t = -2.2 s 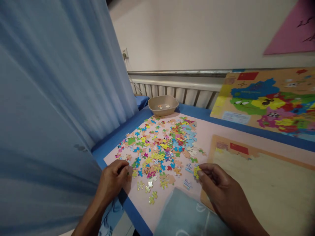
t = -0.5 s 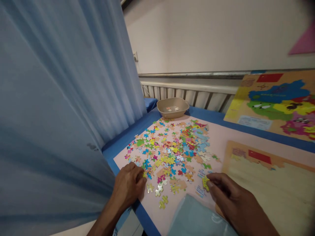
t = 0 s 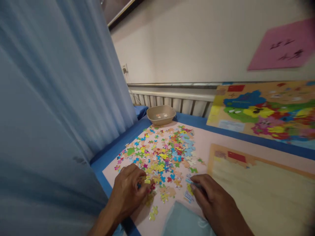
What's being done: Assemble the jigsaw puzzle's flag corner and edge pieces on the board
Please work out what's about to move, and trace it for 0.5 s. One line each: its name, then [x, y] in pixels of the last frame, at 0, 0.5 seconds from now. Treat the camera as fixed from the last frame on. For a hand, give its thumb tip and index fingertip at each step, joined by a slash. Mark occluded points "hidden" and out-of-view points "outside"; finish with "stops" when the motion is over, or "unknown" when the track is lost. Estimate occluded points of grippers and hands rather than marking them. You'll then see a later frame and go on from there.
yellow jigsaw piece: [147, 181] [197, 181]
left hand: [144, 181]/[146, 179] [193, 179]/[196, 177]
right hand: [190, 184]/[188, 184] [201, 175]/[201, 183]

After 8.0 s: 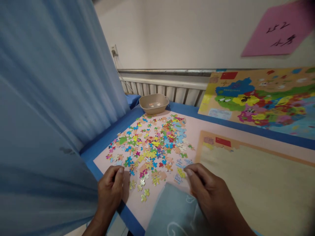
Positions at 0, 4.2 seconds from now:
yellow jigsaw piece: [182, 173] [207, 149]
right hand: [186, 171]/[184, 179] [207, 152]/[209, 155]

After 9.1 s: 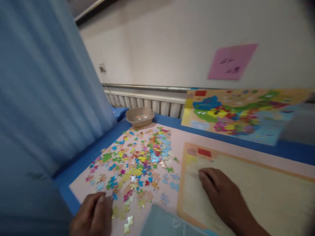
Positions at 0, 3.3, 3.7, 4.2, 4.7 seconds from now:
yellow jigsaw piece: hidden [151, 190] [172, 189] [175, 190] [174, 191]
right hand: [199, 173]/[197, 175] [195, 175]/[193, 178] [178, 195]/[176, 191] [180, 193]/[177, 192] [179, 194]/[178, 196]

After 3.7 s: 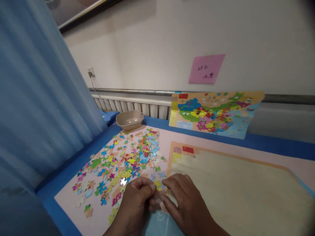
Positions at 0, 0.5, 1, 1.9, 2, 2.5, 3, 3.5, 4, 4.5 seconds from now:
yellow jigsaw piece: [158, 185] [161, 186] [160, 186] [161, 187] [161, 187] [166, 182] [167, 180] [166, 182] stops
right hand: [163, 190]/[161, 186] [166, 188]/[163, 188] [165, 189]/[164, 191] [166, 188]/[164, 190] [166, 187]/[164, 189] [171, 184]/[170, 186] [170, 184]/[170, 186] stops

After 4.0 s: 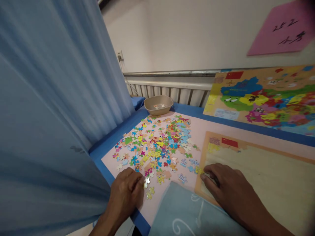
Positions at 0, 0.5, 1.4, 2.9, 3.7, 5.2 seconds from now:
left hand: [141, 179]/[144, 185] [142, 180]/[146, 185] [142, 161]/[143, 168] [153, 171]/[155, 170] [164, 172]/[169, 172] [145, 157]/[147, 159]
right hand: [203, 174]/[205, 176] [203, 173]/[205, 175] [204, 173]/[205, 175] [206, 171]/[205, 175] [200, 179]/[196, 181] [194, 193]/[193, 198]

